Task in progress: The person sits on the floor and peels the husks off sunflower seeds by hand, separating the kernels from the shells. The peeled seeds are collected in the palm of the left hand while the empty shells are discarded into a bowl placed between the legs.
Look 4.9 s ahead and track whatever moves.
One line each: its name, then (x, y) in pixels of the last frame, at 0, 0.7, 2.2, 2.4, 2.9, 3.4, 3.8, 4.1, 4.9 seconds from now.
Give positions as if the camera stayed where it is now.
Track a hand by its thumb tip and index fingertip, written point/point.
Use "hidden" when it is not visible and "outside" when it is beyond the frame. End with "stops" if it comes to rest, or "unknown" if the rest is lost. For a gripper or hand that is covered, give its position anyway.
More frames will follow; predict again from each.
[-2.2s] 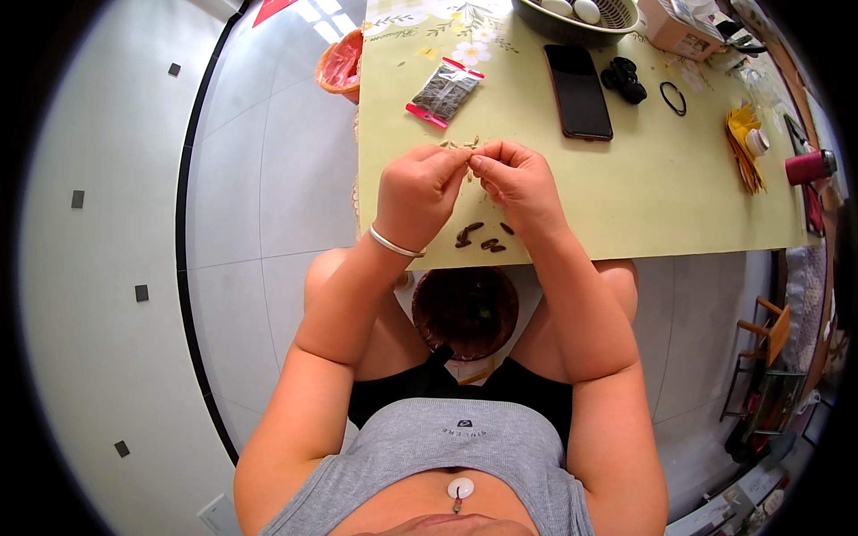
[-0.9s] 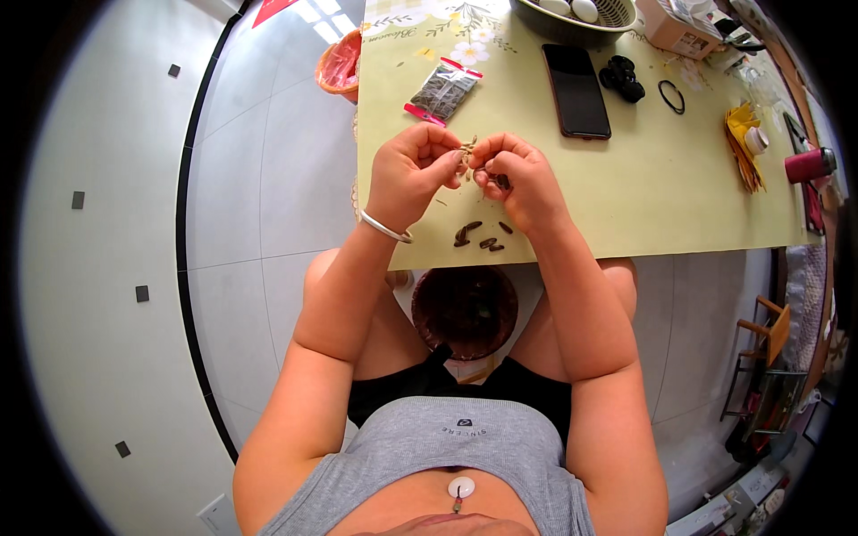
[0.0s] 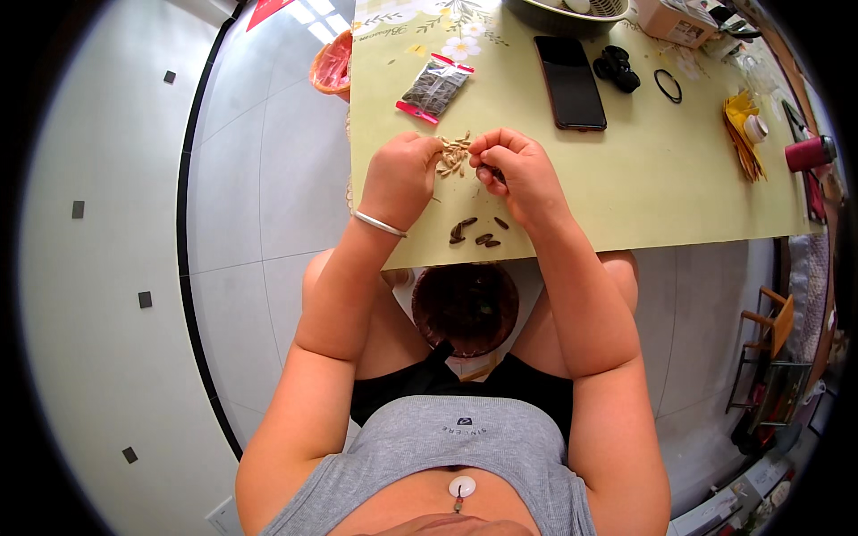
handful of dark seed shells: (495, 174) hidden (493, 162) (492, 165) (490, 173) (488, 181) (487, 171) (519, 156) (524, 154)
dark sunflower seed: (468, 221) (468, 221) (466, 160) (464, 162) (462, 161) (462, 161) hidden hidden hidden
dark sunflower seed: (501, 222) (501, 222) (501, 222) (501, 222) (501, 222) (501, 222) (501, 222) (501, 222) (480, 180)
left hand: (435, 153)/(442, 145) (437, 151)/(440, 140) (462, 165)/(468, 152) (462, 168)/(468, 153) (457, 162)/(458, 148) (453, 154)/(455, 147) (446, 153)/(444, 152) (443, 159)/(445, 152) (487, 197)/(490, 189)
right hand: (484, 155)/(476, 151) (476, 153)/(459, 158) (467, 158)/(468, 164) (471, 159)/(474, 166) (470, 159)/(471, 163) (475, 158)/(467, 156) (482, 137)/(466, 150) (519, 117)/(508, 137) (521, 119)/(509, 133)

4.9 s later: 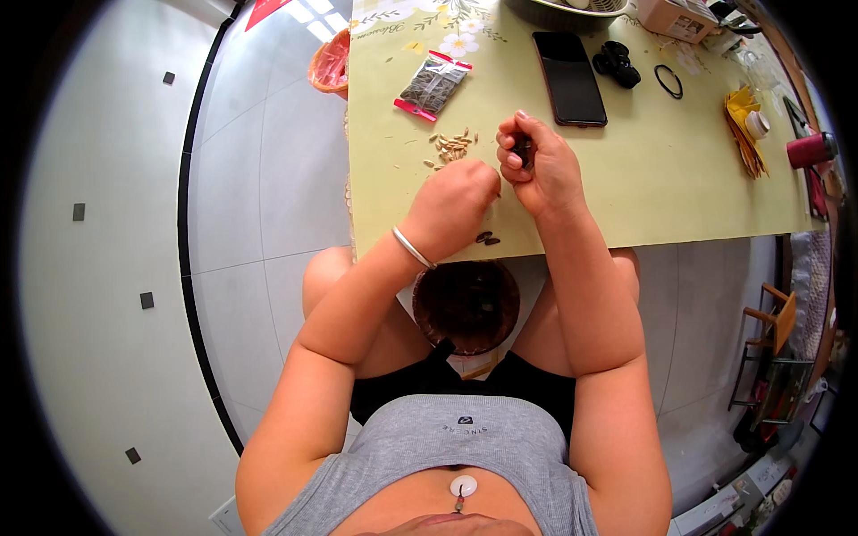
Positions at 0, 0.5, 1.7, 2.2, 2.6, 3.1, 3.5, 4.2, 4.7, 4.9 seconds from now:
handful of dark seed shells: (523, 150) hidden hidden (496, 166) (498, 162) (506, 157) (480, 183) hidden hidden hidden
dark sunflower seed: (478, 177) (462, 148) (461, 155) (466, 152) hidden hidden hidden hidden hidden hidden
dark sunflower seed: (455, 238) (455, 238) (455, 238) (455, 238) (455, 238) (460, 234) (451, 150) (461, 154) stops
left hand: (486, 194)/(489, 186) (453, 150)/(459, 139) (455, 157)/(455, 144) (442, 145)/(440, 139) (443, 150)/(443, 144) (453, 228)/(463, 220) (444, 155)/(455, 146) (457, 161)/(462, 154) (458, 164)/(460, 157) (457, 168)/(459, 159)
right hand: (519, 115)/(507, 129) (466, 149)/(465, 156) (468, 154)/(473, 159) (487, 143)/(479, 144) (492, 129)/(479, 145) (499, 125)/(488, 141) (460, 156)/(456, 163) (463, 156)/(461, 161) stops

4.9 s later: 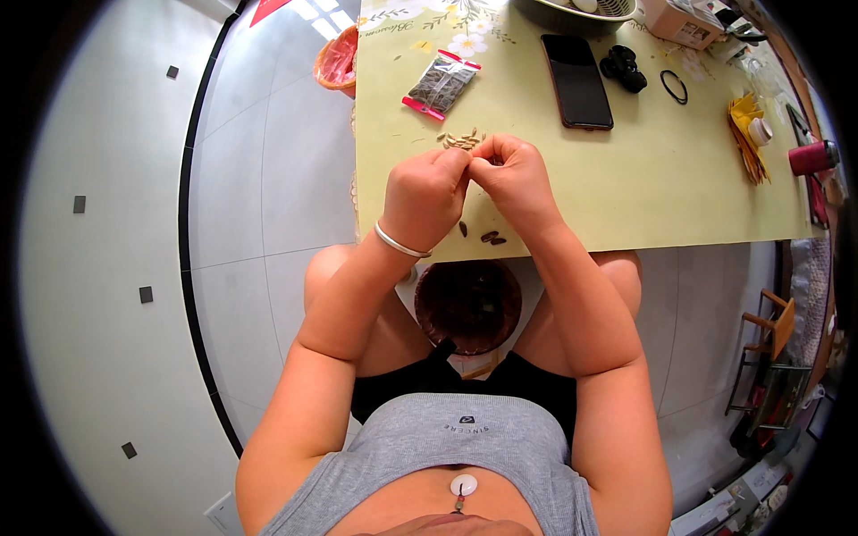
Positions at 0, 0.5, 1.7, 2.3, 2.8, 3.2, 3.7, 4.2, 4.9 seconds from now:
handful of dark seed shells: hidden hidden (505, 163) (510, 155) (502, 157) (495, 159) (493, 169) (492, 178) (516, 158)
dark sunflower seed: (460, 223) (460, 223) (460, 223) (463, 185) (465, 154) (470, 159) (462, 160) (463, 159) hidden
left hand: (464, 168)/(467, 159) (459, 158)/(459, 145) (443, 147)/(450, 139) (445, 211)/(443, 205) (458, 159)/(463, 142) (460, 167)/(469, 152) (457, 158)/(461, 145) (448, 145)/(447, 144) (448, 206)/(456, 200)
right hand: (469, 160)/(470, 165) (472, 155)/(474, 161) (500, 138)/(486, 140) (501, 121)/(489, 127) (467, 154)/(467, 160) (469, 160)/(469, 164) (472, 157)/(474, 161) (478, 157)/(473, 151) (513, 138)/(501, 134)

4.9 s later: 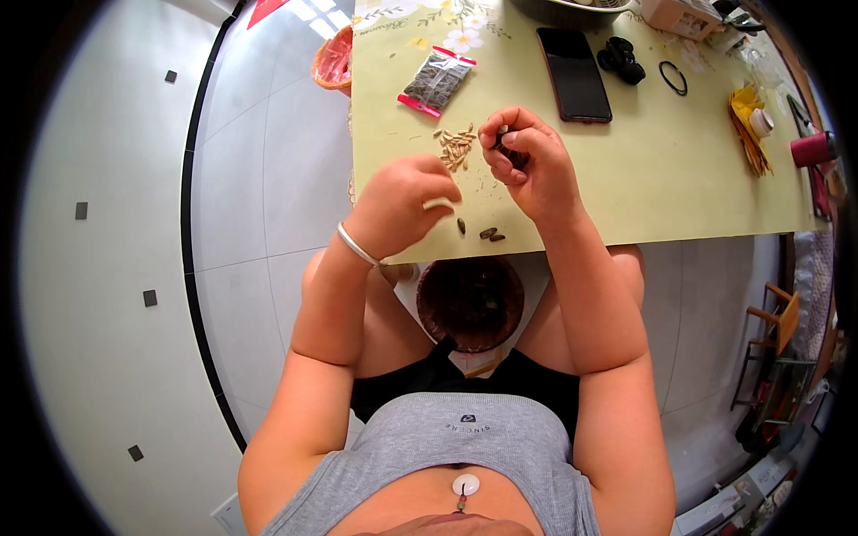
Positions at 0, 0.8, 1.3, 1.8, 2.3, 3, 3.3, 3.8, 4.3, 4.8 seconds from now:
handful of dark seed shells: (512, 153) (523, 143) (491, 170) (495, 156) (491, 157) (496, 159) (498, 160) (502, 162) (518, 138) (505, 147)
dark sunflower seed: (461, 225) (476, 187) (464, 142) (465, 150) (463, 156) (459, 159) (458, 156) hidden hidden hidden
dark sunflower seed: (488, 232) (488, 232) (488, 232) (488, 232) (488, 232) (488, 232) (488, 232) (488, 232) (487, 231) (456, 147)
left hand: (445, 203)/(453, 196) (467, 185)/(474, 179) (453, 148)/(462, 131) (457, 157)/(464, 148) (453, 165)/(462, 153) (456, 165)/(460, 148) (455, 159)/(458, 141) (441, 154)/(448, 135) (482, 237)/(484, 225) (450, 152)/(452, 138)
right hand: (508, 133)/(496, 129) (521, 112)/(504, 115) (478, 140)/(469, 145) (466, 151)/(466, 159) (463, 157)/(467, 163) (464, 157)/(469, 162) (466, 152)/(470, 157) (492, 137)/(483, 136) (524, 106)/(515, 114) (469, 144)/(466, 149)

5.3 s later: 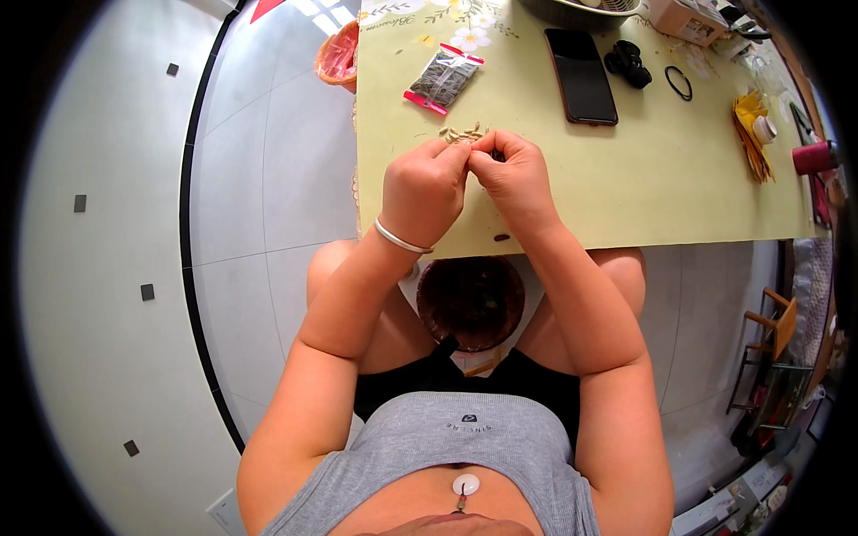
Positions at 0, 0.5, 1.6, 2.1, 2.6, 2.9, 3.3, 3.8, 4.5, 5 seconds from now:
handful of dark seed shells: (497, 155) (492, 158) (501, 164) (514, 153) (535, 145) (535, 144) (527, 146) (516, 150) (500, 155) (499, 161)
dark sunflower seed: (501, 237) (501, 237) (501, 237) (501, 237) (501, 237) (501, 237) (505, 231) (469, 146) (474, 152) (469, 155)
left hand: (463, 160)/(468, 147) (456, 164)/(466, 151) (459, 143)/(455, 133) (446, 144)/(444, 139) (475, 198)/(483, 195) (467, 252)/(469, 247) (497, 231)/(497, 227) (461, 152)/(467, 138) (466, 163)/(473, 150) (460, 162)/(466, 152)
right hand: (468, 154)/(469, 159) (463, 155)/(469, 161) (494, 139)/(482, 138) (509, 124)/(497, 132) (532, 106)/(523, 122) (531, 110)/(521, 123) (522, 112)/(511, 123) (474, 144)/(473, 148) (472, 153)/(474, 159) (469, 157)/(472, 162)

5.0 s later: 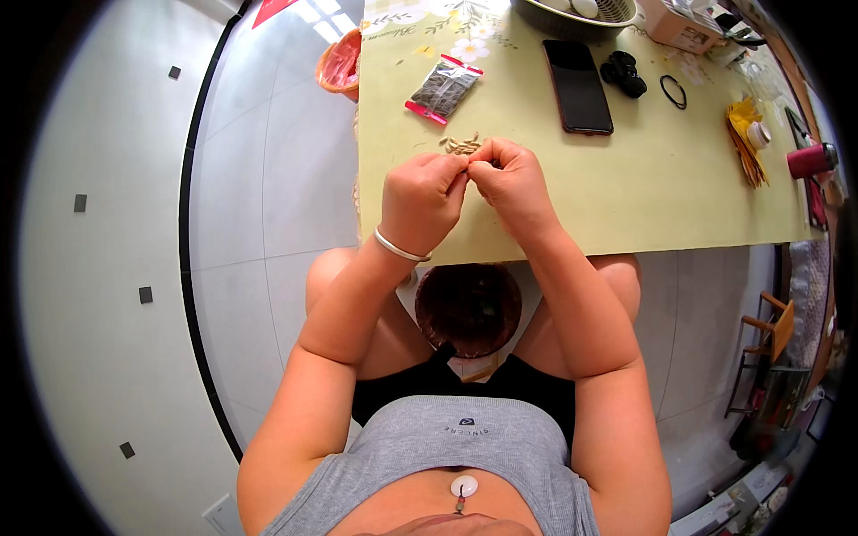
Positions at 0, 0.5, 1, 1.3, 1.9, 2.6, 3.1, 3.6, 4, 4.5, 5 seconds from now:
left hand: (460, 171)/(465, 161) (457, 168)/(461, 156) (454, 153)/(458, 152) (458, 155)/(460, 150) (436, 155)/(436, 152) (449, 191)/(445, 192) (448, 202)/(448, 200) (451, 256)/(448, 255) (426, 296)/(430, 291) (441, 213)/(421, 176) (456, 180)/(447, 138)
right hand: (468, 165)/(471, 171) (473, 162)/(478, 167) (483, 159)/(478, 158) (469, 156)/(467, 159) (490, 161)/(488, 162) (477, 184)/(481, 178) (463, 318)/(462, 313) (461, 346)/(465, 338) (489, 330)/(489, 322) (514, 149)/(499, 128) (487, 155)/(478, 141)

